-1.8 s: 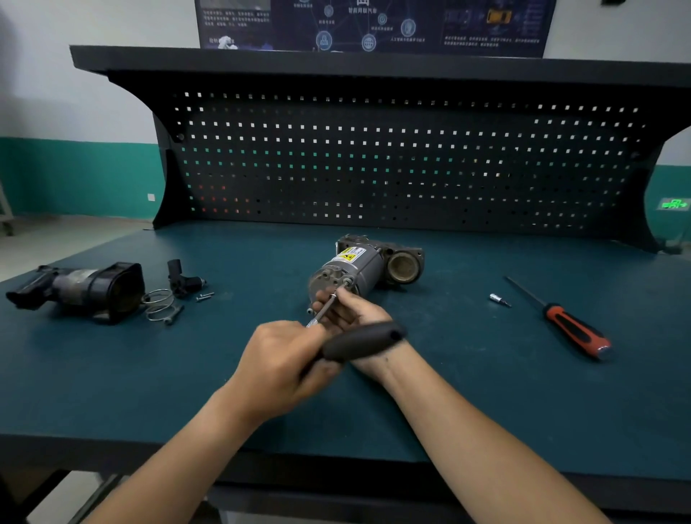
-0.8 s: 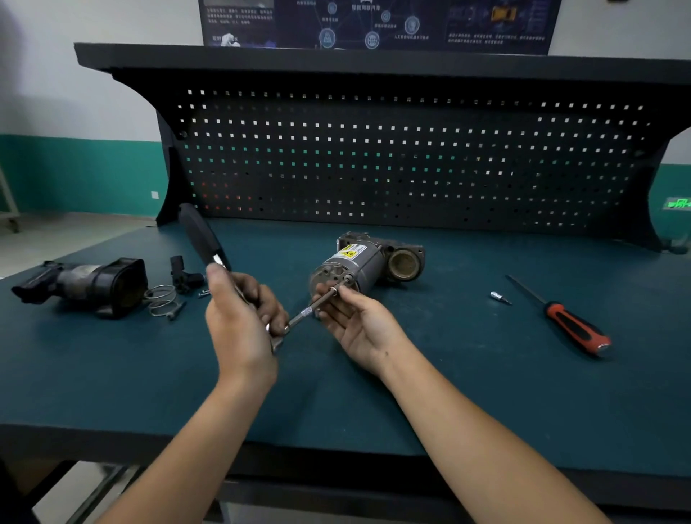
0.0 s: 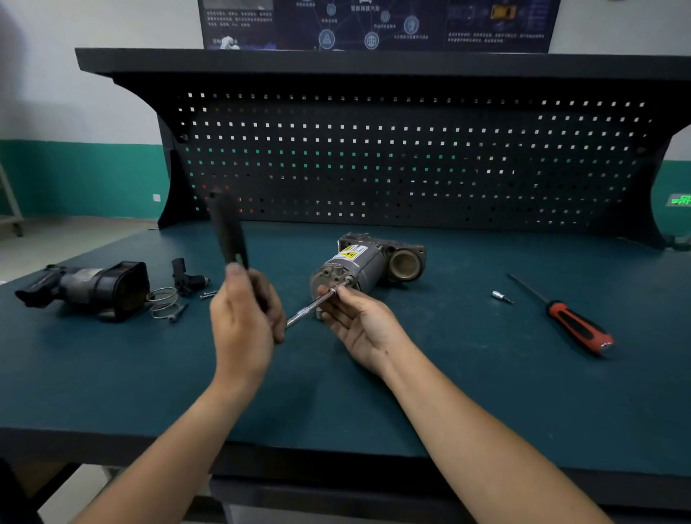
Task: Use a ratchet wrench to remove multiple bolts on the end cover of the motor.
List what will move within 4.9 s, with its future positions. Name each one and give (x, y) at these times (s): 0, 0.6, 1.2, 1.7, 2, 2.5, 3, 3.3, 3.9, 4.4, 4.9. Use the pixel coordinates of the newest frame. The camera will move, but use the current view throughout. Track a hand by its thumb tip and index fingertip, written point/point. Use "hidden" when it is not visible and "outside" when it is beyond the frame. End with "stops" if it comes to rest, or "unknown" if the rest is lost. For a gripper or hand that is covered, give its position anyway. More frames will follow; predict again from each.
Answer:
ratchet wrench with black handle and extension bar: (239, 267) (228, 263) (222, 294) (313, 326) (223, 291) (282, 300) (230, 272) (275, 294) (328, 337) (219, 293) (314, 331)
left hand: (235, 258)/(263, 297) (219, 254)/(256, 292) (206, 271)/(243, 301) (316, 301)/(312, 334) (203, 271)/(243, 302) (284, 275)/(296, 316) (218, 260)/(257, 298) (269, 274)/(298, 317) (325, 312)/(318, 334) (200, 269)/(239, 295) (325, 322)/(312, 336)

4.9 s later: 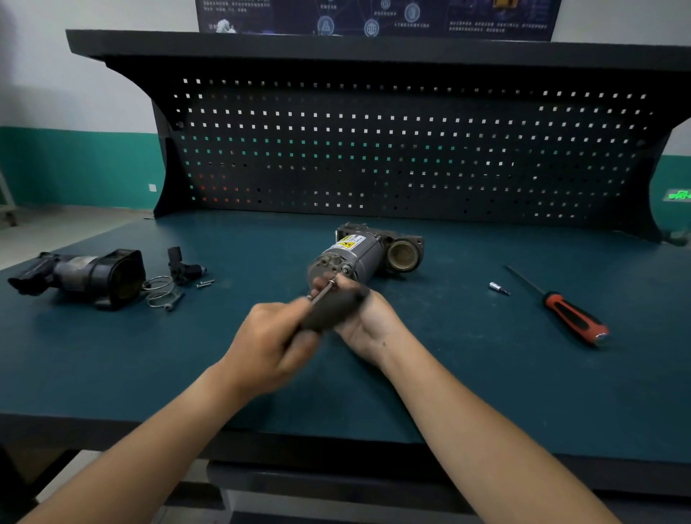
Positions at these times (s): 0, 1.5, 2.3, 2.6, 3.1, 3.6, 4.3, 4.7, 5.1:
ratchet wrench with black handle and extension bar: (311, 319) (309, 316) (267, 262) (251, 263) (228, 259) (298, 301) (317, 319) (236, 264) (256, 264)
left hand: (322, 309)/(309, 324) (312, 301)/(312, 320) (265, 256)/(287, 297) (249, 259)/(272, 292) (215, 248)/(254, 284) (300, 289)/(302, 317) (326, 302)/(320, 325) (228, 258)/(267, 295) (246, 255)/(280, 296)

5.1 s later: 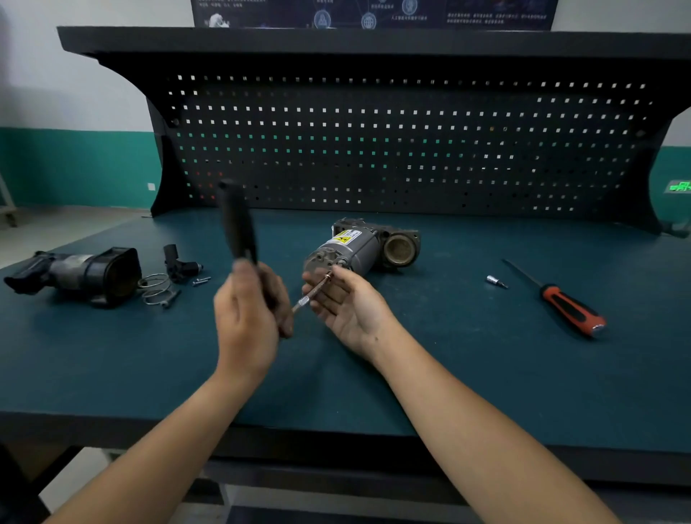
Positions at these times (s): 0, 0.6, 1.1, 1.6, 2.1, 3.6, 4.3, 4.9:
ratchet wrench with black handle and extension bar: (247, 259) (261, 254) (297, 306) (207, 268) (249, 268) (307, 289) (312, 333) (271, 274)
left hand: (237, 250)/(272, 291) (257, 246)/(282, 285) (299, 282)/(301, 314) (192, 256)/(235, 285) (239, 256)/(272, 294) (304, 279)/(308, 295) (320, 301)/(308, 327) (269, 254)/(287, 298)

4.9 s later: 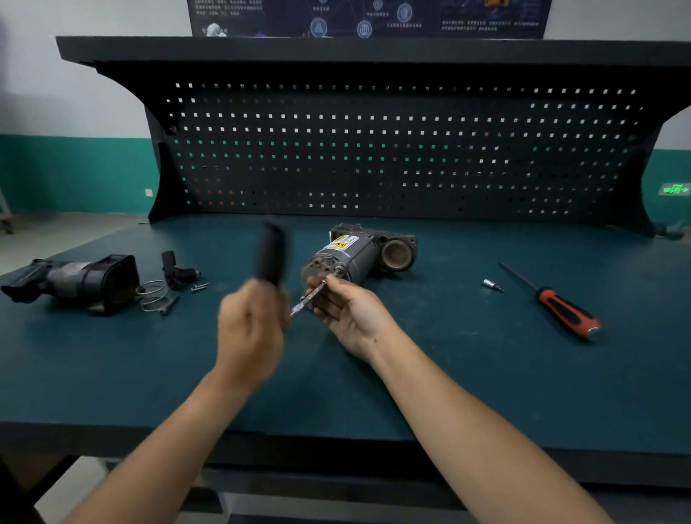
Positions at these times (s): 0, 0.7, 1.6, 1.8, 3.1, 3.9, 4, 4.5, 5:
ratchet wrench with black handle and extension bar: (269, 281) (265, 267) (338, 369) (259, 275) (310, 350) (299, 298) (242, 252) (307, 335) (215, 269)
left hand: (266, 261)/(285, 304) (281, 257)/(291, 294) (350, 338)/(323, 347) (245, 258)/(289, 301) (328, 321)/(309, 335) (311, 290)/(306, 303) (221, 230)/(271, 282) (316, 312)/(306, 331) (188, 247)/(233, 285)

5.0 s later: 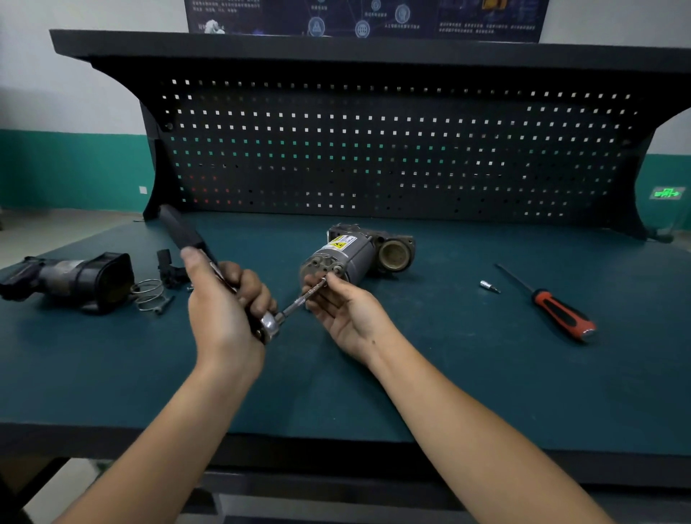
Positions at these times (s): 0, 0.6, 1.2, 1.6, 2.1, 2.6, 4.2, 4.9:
ratchet wrench with black handle and extension bar: (214, 268) (212, 262) (208, 269) (323, 360) (206, 285) (229, 262) (212, 294) (276, 295)
left hand: (186, 246)/(231, 284) (183, 245)/(229, 283) (177, 250)/(222, 282) (332, 325)/(310, 339) (179, 266)/(228, 292) (204, 246)/(255, 287) (181, 277)/(234, 306) (276, 282)/(288, 312)
right hand: (321, 276)/(310, 278) (321, 278)/(309, 276) (320, 277)/(311, 272) (317, 276)/(310, 278) (320, 277)/(307, 275) (324, 277)/(314, 274) (323, 277)/(312, 273) (338, 262)/(319, 276)

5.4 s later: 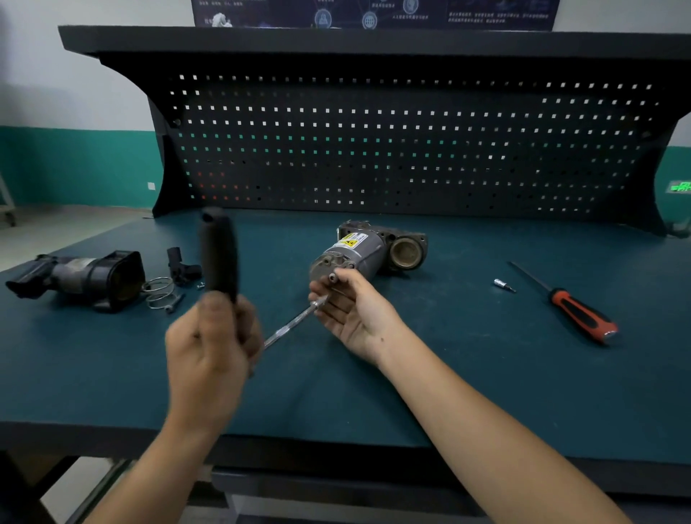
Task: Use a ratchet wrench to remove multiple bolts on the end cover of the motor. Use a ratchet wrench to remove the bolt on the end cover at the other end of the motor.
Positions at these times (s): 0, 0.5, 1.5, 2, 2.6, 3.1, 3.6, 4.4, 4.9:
ratchet wrench with black handle and extension bar: (221, 296) hidden hidden hidden (238, 339) (223, 344) (212, 340) stops
long steel bolt: (334, 278) hidden hidden hidden (204, 290) stops
gray motor with yellow warning label: (364, 253) (364, 253) (364, 253) (364, 253) (364, 253) (364, 253) (364, 256) (351, 263) (361, 226)

